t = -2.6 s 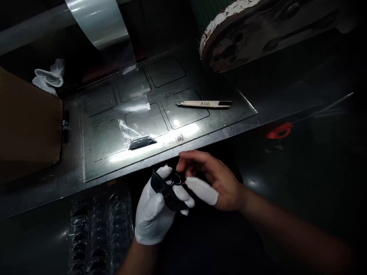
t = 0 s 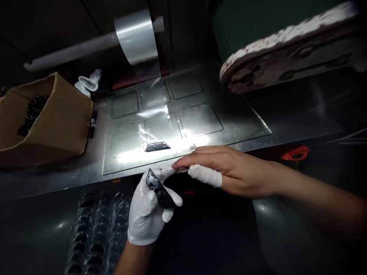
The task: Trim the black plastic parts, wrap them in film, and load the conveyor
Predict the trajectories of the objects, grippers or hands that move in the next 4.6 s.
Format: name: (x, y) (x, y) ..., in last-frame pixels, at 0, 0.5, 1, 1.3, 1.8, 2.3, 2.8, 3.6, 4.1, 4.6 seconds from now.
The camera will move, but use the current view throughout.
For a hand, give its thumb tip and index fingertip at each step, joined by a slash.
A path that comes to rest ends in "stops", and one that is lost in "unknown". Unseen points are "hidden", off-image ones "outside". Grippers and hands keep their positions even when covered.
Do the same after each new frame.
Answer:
black plastic part: (160, 190) (164, 203) (162, 202) (162, 200) (164, 197) (172, 193) (188, 188) (177, 197) (174, 208) (176, 211)
beige utility knife: (198, 167) (182, 192) (177, 192) (177, 193) (180, 194) (189, 194) (217, 167) (207, 160) (210, 152) hidden
left hand: (154, 190)/(166, 175) (157, 204)/(167, 185) (156, 204)/(169, 185) (154, 201)/(169, 184) (157, 197)/(170, 183) (168, 192)/(177, 179) (187, 188)/(192, 179) (180, 194)/(185, 190) (173, 201)/(186, 207) (173, 202)/(186, 209)
right hand: (195, 169)/(176, 164) (190, 232)/(173, 199) (192, 222)/(181, 199) (194, 214)/(185, 198) (190, 213)/(188, 200) (191, 218)/(194, 201) (217, 175)/(199, 167) (201, 171)/(192, 178) (193, 187)/(198, 195) unknown

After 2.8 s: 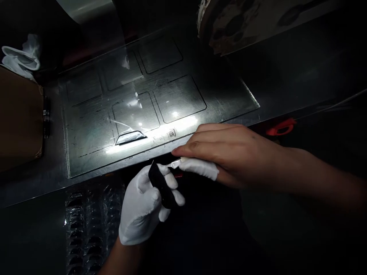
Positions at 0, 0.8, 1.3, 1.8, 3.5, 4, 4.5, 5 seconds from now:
black plastic part: (162, 186) (152, 195) (151, 206) (153, 209) hidden (153, 210) (137, 196) (130, 193)
beige utility knife: (192, 158) (188, 148) (188, 135) hidden hidden hidden (183, 168) (181, 178)
left hand: (158, 188)/(168, 172) (153, 194)/(163, 184) (148, 201)/(165, 202) (149, 201)/(165, 203) unknown
right hand: (197, 165)/(175, 158) (178, 161)/(171, 169) (169, 182)/(173, 193) unknown

